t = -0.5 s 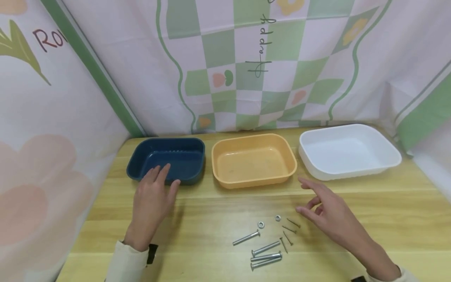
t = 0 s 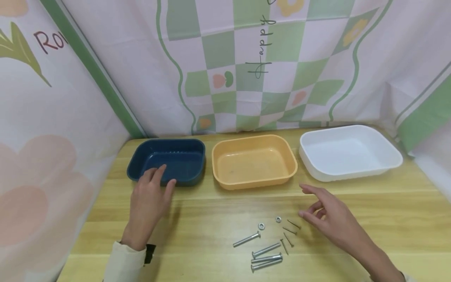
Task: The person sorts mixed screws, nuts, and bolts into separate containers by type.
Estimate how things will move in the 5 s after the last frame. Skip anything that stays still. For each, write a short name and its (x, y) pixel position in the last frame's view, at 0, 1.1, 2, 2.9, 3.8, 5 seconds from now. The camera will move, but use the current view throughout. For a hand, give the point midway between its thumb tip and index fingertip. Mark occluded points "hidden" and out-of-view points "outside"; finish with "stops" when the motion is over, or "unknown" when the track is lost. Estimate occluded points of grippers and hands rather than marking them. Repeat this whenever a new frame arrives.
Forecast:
left hand: (179, 174) (164, 174) (149, 169) (142, 168) stops
right hand: (309, 200) (312, 210) (318, 211) (327, 215) (316, 223) (307, 227)

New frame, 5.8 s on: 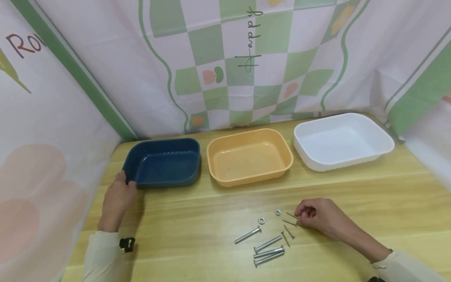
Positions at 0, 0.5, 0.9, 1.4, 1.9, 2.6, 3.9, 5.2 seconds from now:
small thin screw: (292, 215) (291, 215) (293, 218) (294, 215) (293, 214) (290, 206) (263, 197) (239, 189)
right hand: (307, 220) (306, 219) (307, 219) (308, 217) (306, 215) (301, 208) (276, 198) (251, 189)

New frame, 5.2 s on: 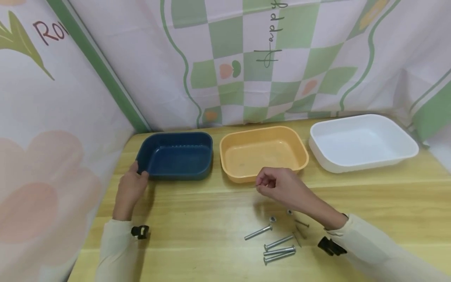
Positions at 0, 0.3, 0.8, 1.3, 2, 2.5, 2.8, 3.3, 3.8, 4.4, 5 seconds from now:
small thin screw: (254, 186) (249, 184) (238, 179) (227, 173) (216, 167) (204, 167) (201, 168) (200, 167) (196, 167) stops
right hand: (267, 188) (262, 187) (252, 181) (241, 173) (231, 167) (219, 167) (216, 168) (214, 168) (211, 167) (208, 167) (207, 165)

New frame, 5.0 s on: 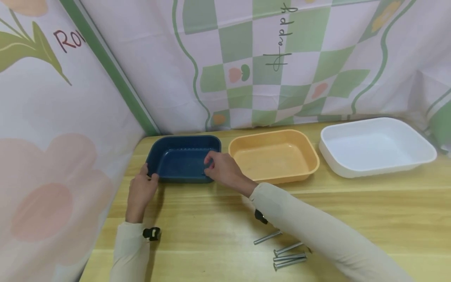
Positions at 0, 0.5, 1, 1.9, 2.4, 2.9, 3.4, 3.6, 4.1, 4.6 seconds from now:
right hand: (216, 168) (214, 169) (226, 171) (254, 171) (263, 172) (270, 176) (284, 179) (287, 180) (295, 183) (302, 187)

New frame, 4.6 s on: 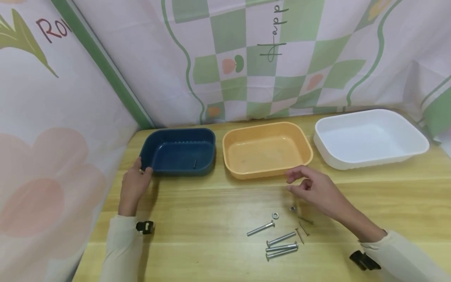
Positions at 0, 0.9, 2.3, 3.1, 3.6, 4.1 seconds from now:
right hand: (296, 181) (314, 193) (321, 212) (317, 218) stops

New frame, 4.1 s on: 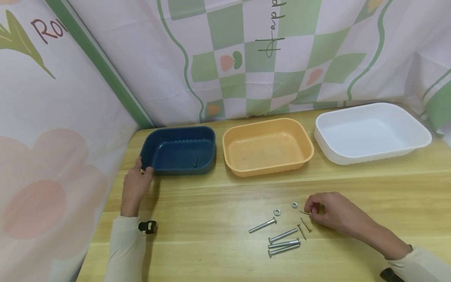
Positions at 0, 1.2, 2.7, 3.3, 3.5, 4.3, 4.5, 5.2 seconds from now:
small thin screw: (306, 212) (292, 194) (241, 182) (228, 176) (225, 175) (213, 164) (210, 162) (204, 159)
right hand: (319, 214) (304, 196) (252, 183) (239, 178) (235, 177) (226, 166) (224, 164) (217, 161)

